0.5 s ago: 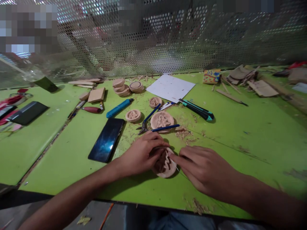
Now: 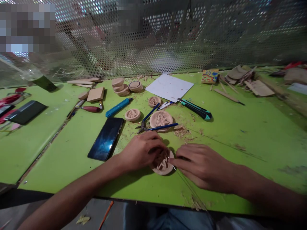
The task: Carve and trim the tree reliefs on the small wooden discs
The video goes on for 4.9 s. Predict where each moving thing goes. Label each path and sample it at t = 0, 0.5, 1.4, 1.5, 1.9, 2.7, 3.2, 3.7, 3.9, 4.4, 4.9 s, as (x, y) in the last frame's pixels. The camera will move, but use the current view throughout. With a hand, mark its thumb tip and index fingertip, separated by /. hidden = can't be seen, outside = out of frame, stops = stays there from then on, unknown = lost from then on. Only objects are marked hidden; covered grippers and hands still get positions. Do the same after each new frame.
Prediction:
round wooden disc with carved tree relief: (163, 161) (162, 160) (163, 157) (163, 157) (163, 157) (162, 157) (162, 157) (162, 156) (162, 156) (159, 155) (162, 155)
thin bamboo strip: (189, 188) (184, 200) hidden hidden hidden (184, 198) (178, 205) (174, 201) (171, 202) (165, 200) (182, 197)
left hand: (159, 148)/(166, 150) (166, 173)/(169, 148) (161, 175)/(173, 160) (160, 173)/(173, 161) (159, 172)/(173, 161) (159, 173)/(173, 160) (160, 173)/(173, 163) (160, 171)/(171, 162) (160, 171)/(171, 164) (158, 170)/(168, 165) (164, 169)/(170, 163)
right hand: (182, 165)/(172, 163) (175, 176)/(172, 169) (193, 177)/(177, 172) (193, 177)/(178, 172) (192, 181)/(175, 174) (184, 184)/(173, 178) (183, 201)/(167, 189) (180, 186)/(168, 177) (183, 156)/(176, 152) (174, 112)/(176, 104) (200, 95)/(204, 89)

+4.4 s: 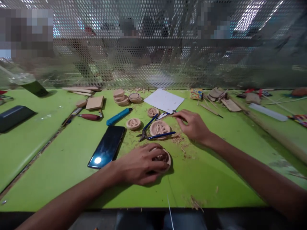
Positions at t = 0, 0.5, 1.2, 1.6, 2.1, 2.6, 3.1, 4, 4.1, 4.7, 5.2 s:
blue-handled cutting pliers: (149, 133) (149, 133) (149, 133) (149, 133) (149, 133) (148, 133) (153, 129) (164, 127) stops
wooden-handled carving knife: (210, 111) (210, 111) (210, 111) (210, 111) (210, 111) (210, 111) (210, 111) hidden hidden (181, 128) (182, 128)
thin bamboo strip: (169, 202) (183, 198) (183, 188) (180, 191) (182, 192) (181, 193) (181, 192) (182, 194) (183, 194) (183, 194) (184, 191)
left hand: (161, 175)/(169, 169) (166, 173)/(171, 167) (170, 171)/(172, 165) (167, 175)/(171, 166) (166, 173)/(172, 166) (165, 173)/(173, 166) (165, 173)/(173, 166) (166, 172)/(173, 166) (166, 171)/(172, 166) (167, 173)/(173, 166) (164, 172)/(173, 164)
right hand: (172, 121)/(173, 115) (190, 108)/(193, 104) (169, 140)/(168, 132) (183, 119)/(184, 114) (212, 99)/(213, 97) (167, 139)/(166, 131) (171, 137)/(170, 129) (200, 111)/(202, 107) (197, 112)/(200, 108) (181, 120)/(176, 114) (184, 117)/(177, 114)

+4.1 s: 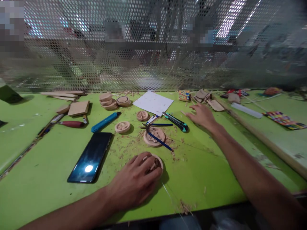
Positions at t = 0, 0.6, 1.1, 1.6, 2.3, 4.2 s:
thin bamboo strip: (172, 201) (172, 201) (173, 198) (173, 196) (173, 193) hidden
right hand: (185, 114)/(188, 110) (168, 124)/(163, 118) (170, 121)/(164, 118) (169, 124)/(166, 120) (174, 120)/(172, 134) unknown

